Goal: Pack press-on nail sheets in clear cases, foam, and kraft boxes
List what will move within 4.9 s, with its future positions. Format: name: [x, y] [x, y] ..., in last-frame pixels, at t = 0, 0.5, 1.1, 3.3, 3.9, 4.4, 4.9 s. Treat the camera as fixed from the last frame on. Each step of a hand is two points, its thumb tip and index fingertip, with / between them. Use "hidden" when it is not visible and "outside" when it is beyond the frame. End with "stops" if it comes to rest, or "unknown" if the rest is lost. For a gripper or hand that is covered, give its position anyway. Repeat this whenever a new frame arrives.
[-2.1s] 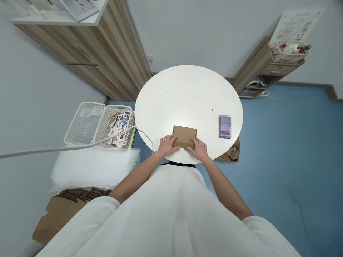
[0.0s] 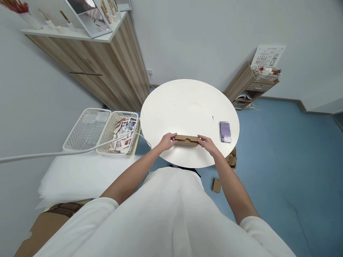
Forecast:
small kraft cardboard box: [186, 141] [186, 141] [187, 145] [259, 159] hidden hidden hidden
left hand: [177, 141]/[178, 135] [178, 139]/[176, 135] [176, 152]/[177, 143] [255, 165]/[246, 149] [235, 166]/[228, 161] [217, 162]/[210, 157] [165, 154]/[161, 150]
right hand: [198, 140]/[197, 136] [198, 140]/[196, 138] [196, 155]/[198, 147] [264, 167]/[269, 163] [248, 172]/[246, 166] [229, 161]/[224, 158] [190, 151]/[186, 148]

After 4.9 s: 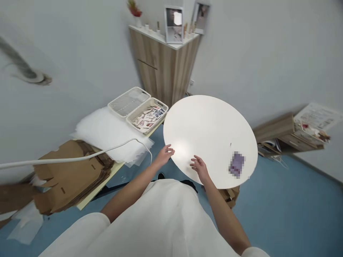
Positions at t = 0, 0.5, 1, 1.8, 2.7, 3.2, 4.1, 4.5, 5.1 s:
dark blue press-on nail sheet: hidden hidden hidden [153, 119] [149, 121] [143, 123] [185, 147] [194, 153] [195, 144]
left hand: [174, 150]/[171, 146] [135, 139]/[136, 139] [148, 127]/[146, 124] [153, 122]/[152, 117] [145, 123]/[146, 123] [139, 122]/[142, 121] [185, 141]/[186, 142] [196, 148]/[196, 149] [192, 142]/[189, 143]
right hand: [196, 160]/[193, 156] [164, 133]/[164, 133] [155, 120]/[156, 117] [154, 121]/[155, 116] [152, 123]/[155, 118] [147, 118]/[148, 119] [191, 146]/[190, 148] [199, 148]/[198, 147] [198, 149]/[198, 148]

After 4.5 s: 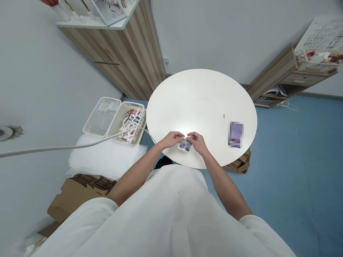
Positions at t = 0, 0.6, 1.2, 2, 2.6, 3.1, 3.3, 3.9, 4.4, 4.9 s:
dark blue press-on nail sheet: [185, 145] [183, 133] [167, 132] [160, 131] [161, 130] [161, 128] [161, 128] [156, 123] stops
left hand: [184, 139]/[185, 139] [179, 134]/[177, 135] [163, 133]/[163, 133] [157, 137]/[158, 131] [158, 139]/[161, 132] [157, 140]/[161, 134] [156, 140]/[160, 134] [154, 136]/[156, 129] [154, 136]/[155, 129] [154, 143]/[155, 136]
right hand: [187, 138]/[187, 137] [187, 139]/[188, 136] [169, 139]/[173, 127] [163, 138]/[166, 129] [160, 142]/[161, 137] [161, 142]/[164, 136] [160, 142]/[162, 135] [157, 137]/[159, 130] [157, 138]/[159, 129] [161, 144]/[163, 135]

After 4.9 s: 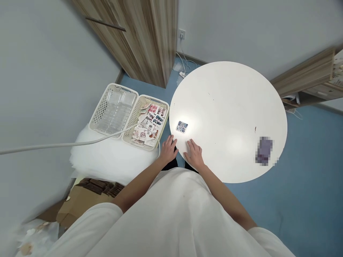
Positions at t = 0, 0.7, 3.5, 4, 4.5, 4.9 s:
clear hinged plastic case: hidden hidden [122, 102] [129, 145] [166, 184] [200, 178]
left hand: [177, 149]/[177, 141] [188, 178]/[184, 169] [122, 107]/[122, 105] [126, 155]/[121, 148] [159, 186]/[155, 169] [186, 175]/[187, 164]
right hand: [186, 152]/[188, 142] [195, 174]/[189, 171] [128, 107]/[127, 101] [138, 149]/[138, 140] [172, 185]/[171, 173] [208, 183]/[207, 174]

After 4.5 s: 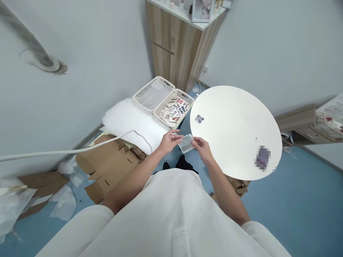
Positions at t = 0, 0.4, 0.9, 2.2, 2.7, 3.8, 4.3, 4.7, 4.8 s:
clear hinged plastic case: [186, 143] [213, 150] [239, 153] [245, 151] [241, 148] [236, 145] [240, 146] [236, 147] [234, 148]
left hand: [183, 140]/[180, 132] [201, 145]/[203, 137] [231, 152]/[233, 150] [239, 150]/[234, 152] [236, 147]/[233, 146] [230, 152]/[231, 139] [232, 154]/[234, 141] [229, 150]/[227, 142] [227, 151]/[225, 145]
right hand: [193, 142]/[191, 139] [219, 152]/[217, 149] [247, 154]/[238, 153] [242, 159]/[240, 154] [247, 153]/[242, 152] [235, 154]/[239, 145] [241, 152]/[241, 146] [241, 151]/[240, 146] [244, 148]/[239, 146]

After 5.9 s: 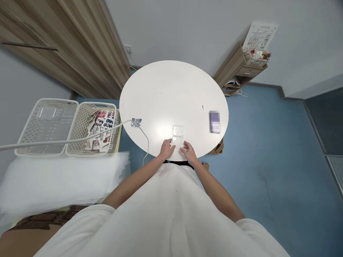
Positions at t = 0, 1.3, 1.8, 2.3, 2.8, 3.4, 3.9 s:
dark blue press-on nail sheet: [136, 123] [136, 123] [136, 123] [136, 123] [138, 125] [141, 127] [175, 137]
clear hinged plastic case: [178, 136] [181, 127] stops
left hand: [174, 146]/[173, 140] [176, 141]/[175, 133] [173, 143]/[171, 136] [136, 135]/[132, 129] [138, 130]/[135, 120] [139, 135]/[136, 123] [170, 144]/[171, 132]
right hand: [181, 148]/[184, 141] [182, 142]/[183, 133] [185, 141]/[187, 133] [156, 138]/[157, 130] [141, 130]/[144, 121] [145, 132]/[145, 122] [178, 143]/[178, 132]

